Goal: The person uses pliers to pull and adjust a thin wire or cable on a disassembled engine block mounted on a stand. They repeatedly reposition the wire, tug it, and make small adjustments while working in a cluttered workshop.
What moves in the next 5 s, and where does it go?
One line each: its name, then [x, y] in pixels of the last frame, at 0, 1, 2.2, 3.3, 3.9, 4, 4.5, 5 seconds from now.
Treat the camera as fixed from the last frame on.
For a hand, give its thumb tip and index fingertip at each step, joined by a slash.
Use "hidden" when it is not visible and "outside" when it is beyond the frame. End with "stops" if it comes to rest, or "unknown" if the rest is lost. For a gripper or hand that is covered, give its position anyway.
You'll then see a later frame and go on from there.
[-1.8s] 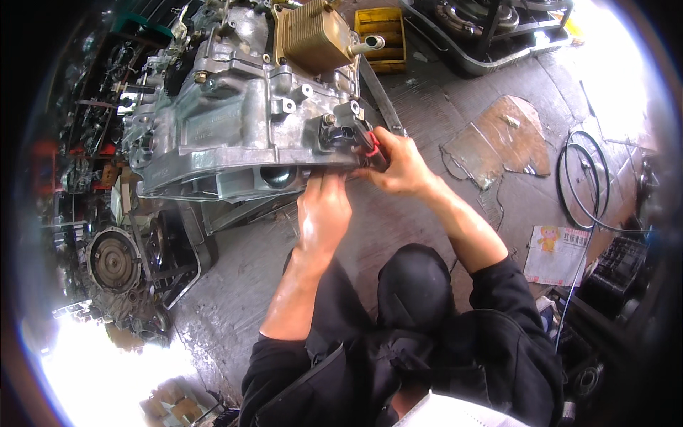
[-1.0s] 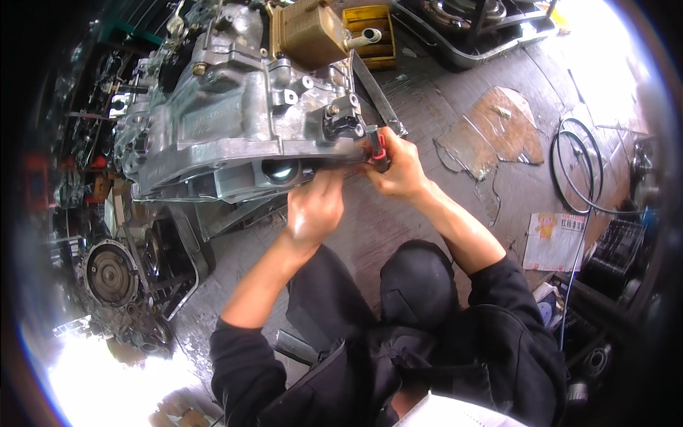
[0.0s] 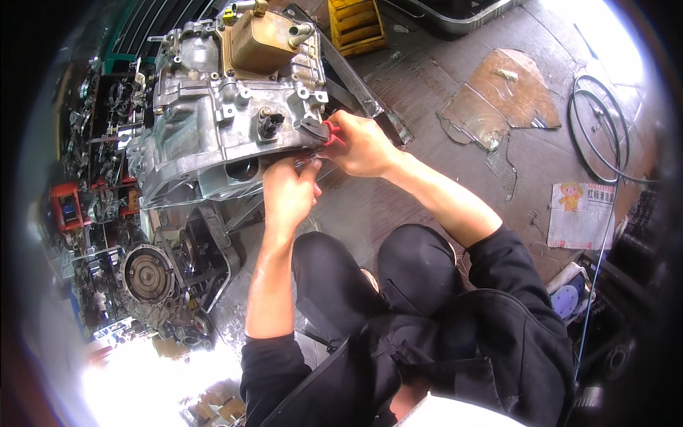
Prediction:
red and black pliers: [322, 132] [328, 131] [351, 96] [368, 117] [392, 166] [388, 183] [363, 184] [358, 171]
thin metal wire: [235, 190] [229, 192] [233, 185] [251, 192] [256, 176] [255, 174] [267, 159] [271, 151]
left hand: [317, 164]/[311, 161] [311, 173]/[309, 172] [305, 172]/[304, 163] [318, 159]/[321, 155] [322, 153]/[326, 155] [321, 154]/[325, 155] [341, 175]/[343, 162] [347, 168]/[353, 158]
right hand: [324, 154]/[329, 129] [321, 157]/[328, 126] [335, 144]/[343, 122] [344, 154]/[355, 139] [386, 204]/[383, 191] [384, 218]/[378, 201] [364, 208]/[371, 207] [358, 189]/[377, 198]

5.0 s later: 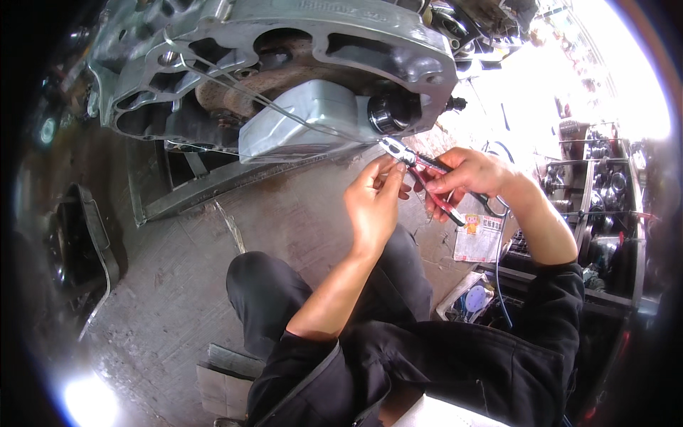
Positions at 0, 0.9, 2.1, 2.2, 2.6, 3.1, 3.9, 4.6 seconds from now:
red and black pliers: [422, 171] [378, 154] [400, 182] [403, 182] [421, 178] [414, 193] [409, 206] [411, 184]
thin metal wire: [290, 116] [281, 131] [275, 128] [277, 127] [277, 127] [268, 132] [260, 140] [270, 133]
left hand: [400, 165]/[397, 158] [380, 159]/[370, 153] [364, 137]/[369, 147] [366, 138]/[369, 146] [361, 137]/[362, 143] [363, 142]/[363, 148] [363, 141]/[364, 143] [360, 138]/[363, 152]
right hand: [427, 186]/[430, 198] [348, 199]/[348, 181] [404, 203]/[387, 199] [409, 200]/[391, 199] [424, 186]/[409, 194] [422, 213]/[403, 213] [420, 226]/[396, 219] [429, 205]/[399, 202]

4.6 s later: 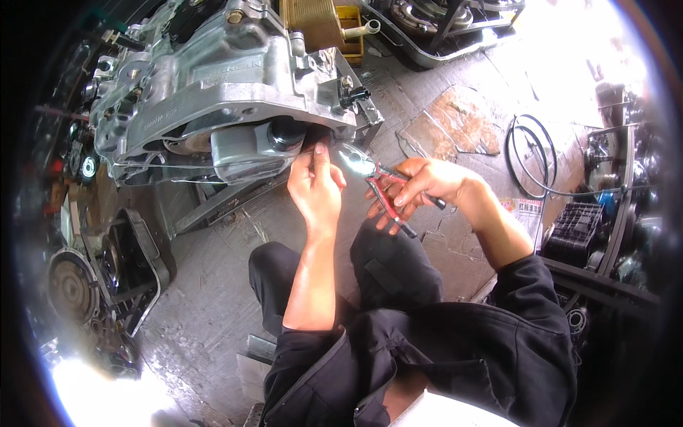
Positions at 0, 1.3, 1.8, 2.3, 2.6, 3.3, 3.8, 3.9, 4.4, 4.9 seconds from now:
red and black pliers: [380, 180] [376, 156] [366, 163] [364, 166] [385, 171] [399, 176] [388, 177] [388, 177] [391, 184] [387, 168]
left hand: [319, 146]/[329, 156] [321, 150]/[328, 151] [320, 151]/[332, 167] [327, 153]/[328, 156] [326, 154]/[329, 157] [333, 151]/[335, 155] stops
right hand: [397, 200]/[374, 200] [410, 163]/[367, 179] [372, 190]/[363, 178] [370, 188]/[359, 171] [387, 194]/[374, 178] [398, 198]/[386, 179] [393, 199]/[383, 185] [393, 201]/[382, 187] [393, 206]/[379, 189] [390, 184]/[384, 184]

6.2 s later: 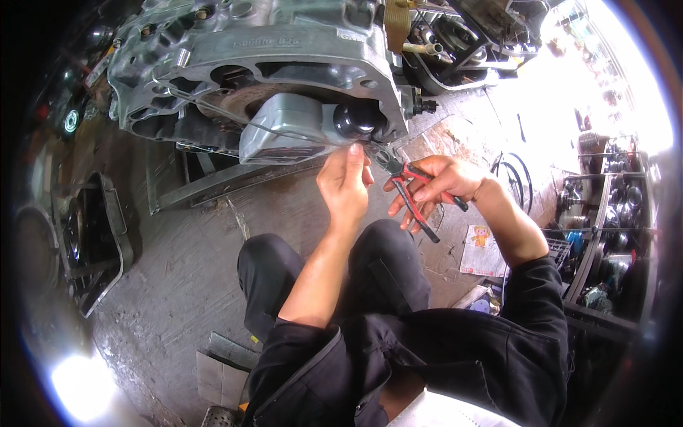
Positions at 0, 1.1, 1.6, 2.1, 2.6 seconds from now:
red and black pliers: [409, 181] [413, 207] [413, 207] [413, 208] [405, 203]
thin metal wire: [267, 129] [261, 143] stops
left hand: [352, 145]/[365, 162] [361, 151]/[356, 151] [365, 153]/[360, 145] [366, 150]/[361, 142] [358, 141]/[361, 150]
right hand: [418, 194]/[389, 188] [419, 225]/[390, 210] [419, 224]/[391, 211] [419, 225]/[392, 212] [412, 220]/[385, 204]

